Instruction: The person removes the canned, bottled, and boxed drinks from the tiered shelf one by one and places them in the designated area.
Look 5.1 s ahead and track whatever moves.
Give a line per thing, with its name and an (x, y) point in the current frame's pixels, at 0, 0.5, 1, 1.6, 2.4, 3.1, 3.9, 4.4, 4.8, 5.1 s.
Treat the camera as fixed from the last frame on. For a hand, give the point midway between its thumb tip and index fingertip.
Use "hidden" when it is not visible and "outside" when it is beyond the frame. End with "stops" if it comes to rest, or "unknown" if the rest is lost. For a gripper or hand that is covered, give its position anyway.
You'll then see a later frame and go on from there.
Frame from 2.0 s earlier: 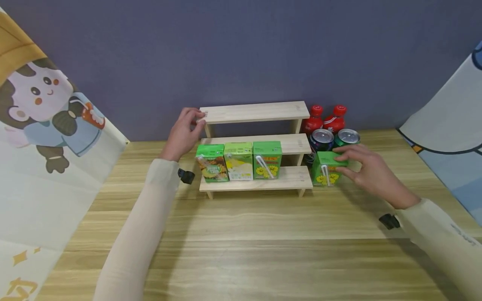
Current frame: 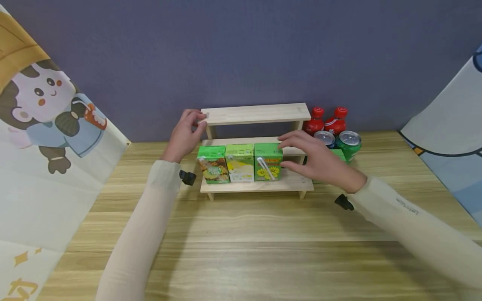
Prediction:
green chrysanthemum tea carton: (268, 162) (268, 162) (268, 162) (280, 156) (367, 143) (375, 168) (361, 171) (358, 169) (359, 169) (360, 172)
right hand: (283, 159) (274, 158) (274, 160) (289, 152) (384, 141) (392, 165) (374, 168) (370, 166) (371, 166) (367, 162)

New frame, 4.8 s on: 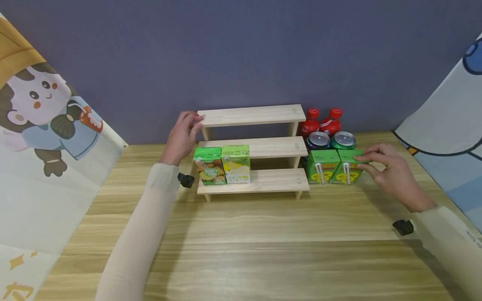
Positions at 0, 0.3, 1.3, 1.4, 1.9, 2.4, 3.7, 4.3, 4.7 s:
yellow and lime drink carton: (236, 164) (236, 164) (236, 164) (236, 164) (236, 164) (236, 164) (272, 162) (328, 192) (337, 195)
right hand: (363, 165) (359, 161) (327, 158) (323, 159) (289, 158) (252, 159) (281, 158) (344, 189) (350, 191)

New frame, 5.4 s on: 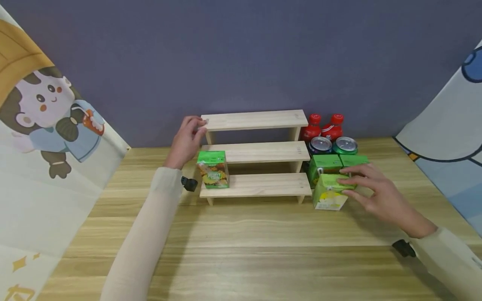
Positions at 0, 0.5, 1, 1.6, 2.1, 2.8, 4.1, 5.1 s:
yellow and lime drink carton: (332, 192) (330, 188) (330, 186) (337, 165) stops
green and brown drink carton: (213, 170) (213, 170) (213, 170) (213, 170) (213, 170) (213, 170) (230, 158) (334, 149)
right hand: (346, 190) (342, 187) (341, 185) (337, 178) (297, 172) (230, 164) (236, 152) (347, 148)

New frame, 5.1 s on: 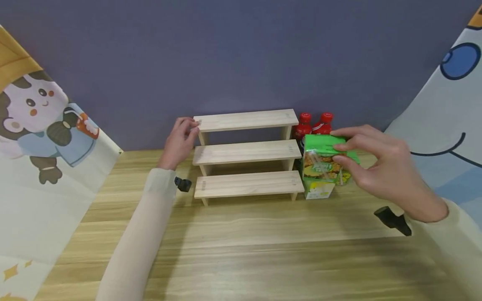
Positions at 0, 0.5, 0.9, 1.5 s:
green and brown drink carton: (325, 159) (368, 168) (359, 184) (349, 183)
right hand: (338, 159) (390, 167) (379, 185) (369, 184)

